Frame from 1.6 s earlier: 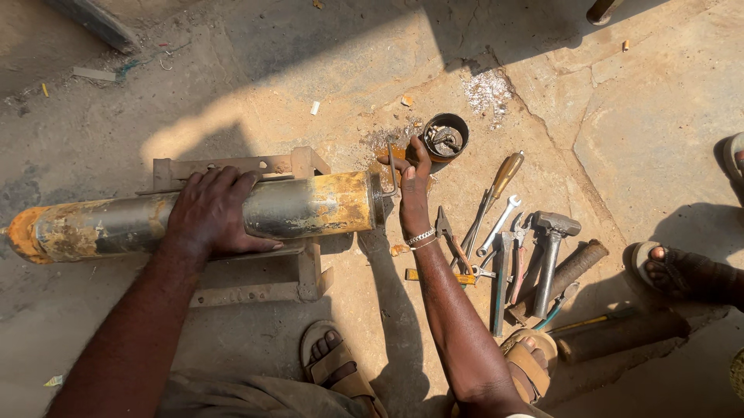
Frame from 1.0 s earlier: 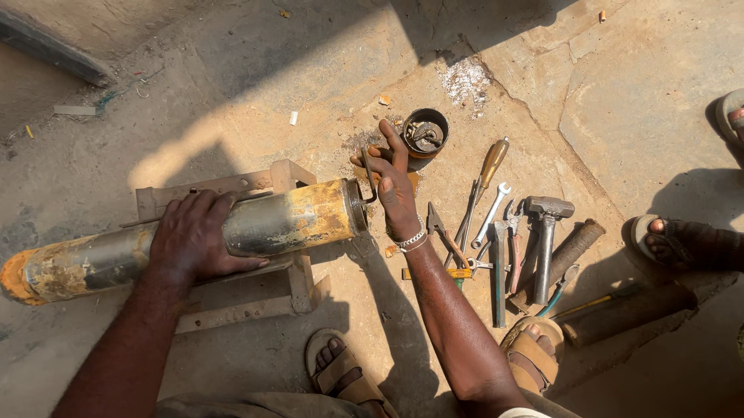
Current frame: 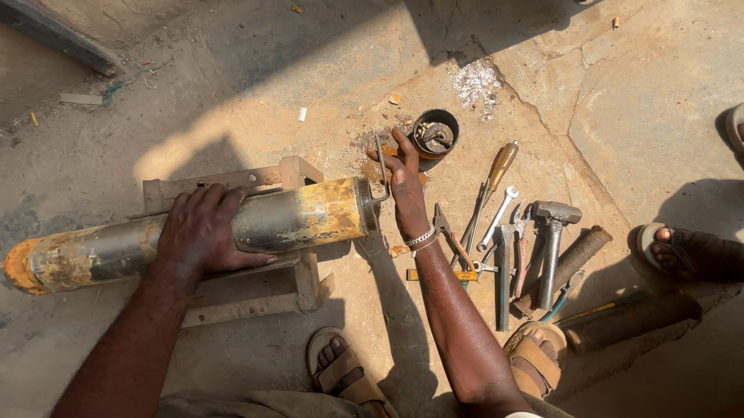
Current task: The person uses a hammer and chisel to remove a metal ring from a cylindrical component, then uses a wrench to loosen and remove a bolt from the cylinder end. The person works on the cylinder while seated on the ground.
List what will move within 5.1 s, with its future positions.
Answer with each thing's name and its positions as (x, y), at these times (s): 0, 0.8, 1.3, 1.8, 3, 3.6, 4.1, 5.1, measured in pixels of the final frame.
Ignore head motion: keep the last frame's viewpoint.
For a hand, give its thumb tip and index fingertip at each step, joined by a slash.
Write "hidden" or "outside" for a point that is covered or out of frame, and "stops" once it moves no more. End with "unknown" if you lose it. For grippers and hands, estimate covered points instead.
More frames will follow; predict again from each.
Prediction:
L-shaped hex key: (382, 170) (386, 219) (379, 222) (378, 219) (384, 185) (383, 204) (387, 210) (414, 216)
small bolt: (375, 201) (371, 205) (368, 206) (370, 210) (371, 204) (372, 204) (373, 205) (418, 180)
left hand: (270, 266)/(245, 185) (260, 271)/(231, 193) (259, 271)/(229, 194) (259, 272)/(229, 194) (263, 270)/(232, 195) (265, 267)/(235, 191) (264, 268)/(232, 194) (266, 270)/(238, 192)
right hand: (401, 180)/(374, 160) (421, 237)/(377, 221) (413, 227)/(370, 211) (414, 218)/(370, 200) (418, 187)/(394, 160) (370, 214)/(372, 198) (369, 218)/(371, 202) (419, 177)/(424, 177)

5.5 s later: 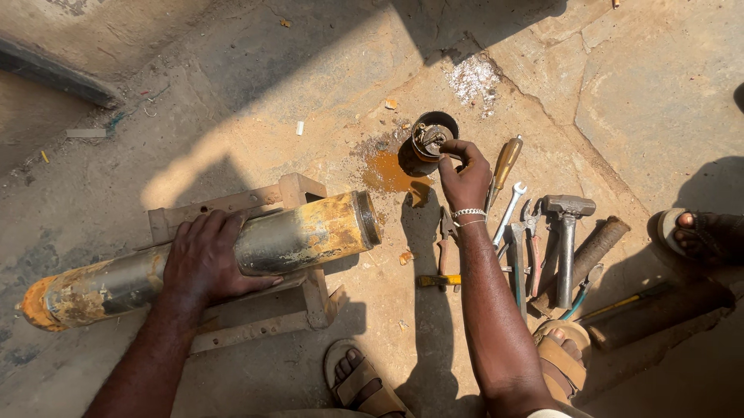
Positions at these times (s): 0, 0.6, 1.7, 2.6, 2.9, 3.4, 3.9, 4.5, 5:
rusty steel cylinder: (202, 261) (225, 246) (226, 225) (205, 233) (202, 231) (227, 224) (231, 235) (232, 239) (230, 230)
left hand: (276, 287)/(241, 212) (296, 272)/(264, 192) (295, 238)/(256, 176) (218, 341)/(224, 327) (257, 374)/(261, 363) (178, 335)/(183, 333) (93, 250)/(80, 287) (100, 264)/(98, 287) (98, 245)/(90, 272)
right hand: (445, 157)/(449, 149) (497, 216)/(513, 196) (353, 235)/(313, 190) (391, 214)/(368, 167) (388, 236)/(366, 183) (363, 239)/(329, 190) (358, 243)/(334, 204) (348, 236)/(342, 198) (377, 250)/(335, 186)

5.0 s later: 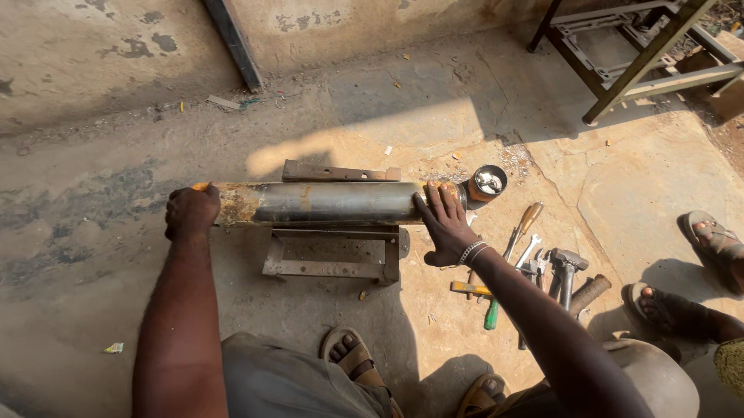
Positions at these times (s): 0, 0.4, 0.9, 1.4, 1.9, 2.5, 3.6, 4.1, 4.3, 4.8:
rusty steel cylinder: (328, 203) (335, 203) (324, 205) (306, 205) (325, 207) (335, 196) (403, 182) (359, 198) (363, 191) (359, 187)
rusty metal stand: (337, 229) (337, 229) (337, 229) (337, 229) (347, 224) (353, 218) stops
left hand: (224, 180)/(197, 202) (425, 270)/(406, 274) (427, 288)/(420, 245) (218, 214)/(188, 240) (253, 243)/(260, 260) (191, 215)/(200, 224) (256, 176)/(262, 200) unknown
right hand: (430, 253)/(418, 195) (436, 250)/(412, 194) (446, 302)/(422, 279) (421, 230)/(435, 220) (444, 188)/(440, 184) (450, 160)/(437, 163) (494, 149)/(519, 172) (448, 182)/(486, 186) (432, 182)/(471, 186) (508, 258)/(523, 243)

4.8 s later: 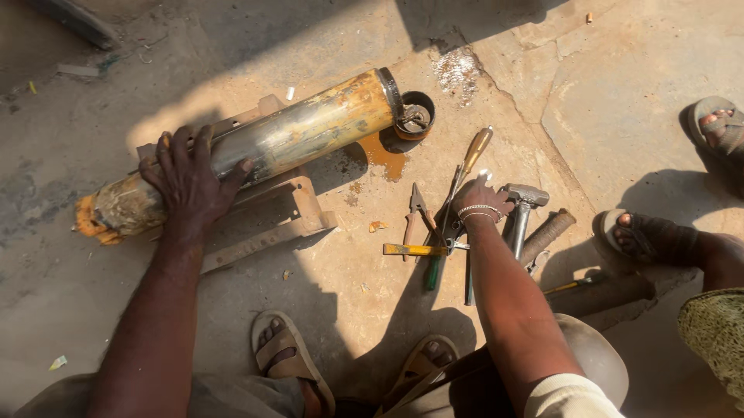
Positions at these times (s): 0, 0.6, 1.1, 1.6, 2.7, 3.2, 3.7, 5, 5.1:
rusty steel cylinder: (242, 154) (249, 148) (239, 154) (244, 153) (259, 166) (230, 159) (221, 166) (243, 159) (241, 160)
silver open-ended wrench: (482, 181) (452, 155) (315, 93) (323, 62) (408, 75) (121, 182) (147, 155) (13, 259) (21, 257)
left hand: (252, 167)/(207, 129) (278, 145)/(222, 91) (179, 161)/(163, 128) (148, 182)/(149, 185) (99, 214)/(127, 230) (47, 241)/(95, 233) (18, 229)/(38, 199) (109, 186)/(140, 185) (111, 186)/(143, 184)
right hand: (465, 193)/(483, 171) (470, 135)/(467, 140) (355, 92)/(361, 64) (359, 23)/(373, 28) (426, 36)/(426, 61) (168, 164)/(162, 127) (196, 159)/(193, 131) (87, 208)/(113, 208) (94, 207)/(116, 204)

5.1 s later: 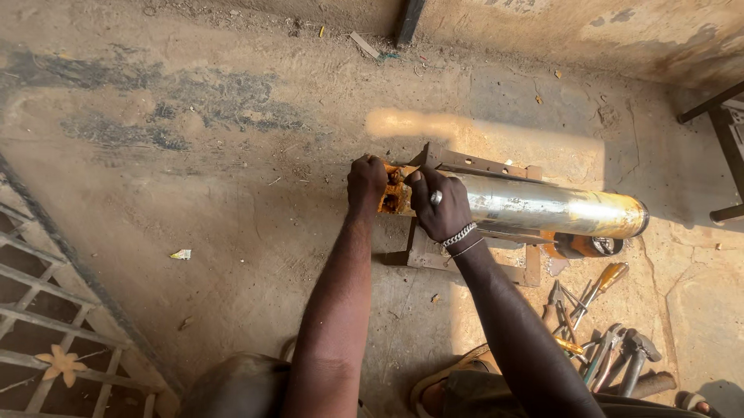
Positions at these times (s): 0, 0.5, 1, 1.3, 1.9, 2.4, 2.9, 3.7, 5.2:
silver open-ended wrench: (427, 192) (415, 140) (451, 145) (446, 140) (448, 175) (394, 221) (404, 178) (405, 148) (425, 135)
left hand: (374, 151)/(380, 161) (389, 140)/(397, 158) (381, 139)/(390, 162) (396, 130)/(395, 137) (406, 157)/(408, 164) (399, 161)/(404, 159) (409, 180)/(404, 160) (409, 158)/(398, 162) (375, 166)/(380, 162)
right hand: (417, 173)/(412, 176) (400, 135)/(407, 163) (430, 143)/(432, 148) (434, 149)/(448, 164) (439, 164)/(429, 172) (393, 221)/(394, 211) (396, 170)/(404, 169) (401, 156)/(434, 119) (413, 131)/(414, 130)

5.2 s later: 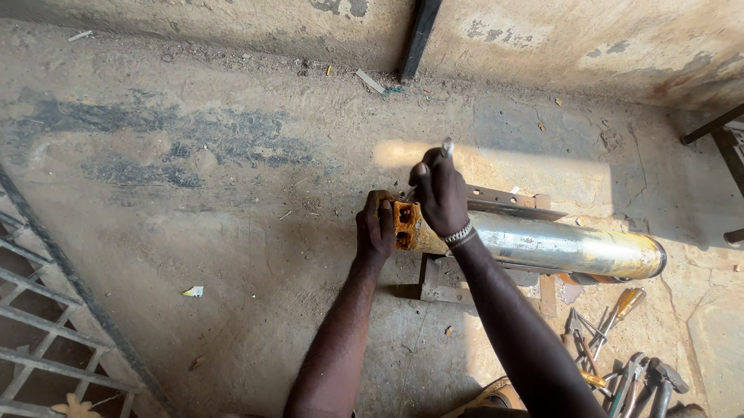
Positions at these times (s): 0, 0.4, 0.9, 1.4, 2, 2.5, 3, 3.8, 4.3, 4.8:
silver open-ended wrench: (432, 170) (418, 254) (396, 246) (425, 197) (430, 171) (423, 244) (407, 249) (427, 226) (415, 243) (390, 162)
right hand: (422, 166)/(422, 164) (410, 244)/(410, 237) (396, 237)/(396, 217) (414, 204)/(417, 190) (417, 180)/(416, 170) (410, 231)/(413, 228) (411, 239)/(405, 217) (413, 213)/(413, 214) (404, 235)/(405, 221) (389, 160)/(388, 171)

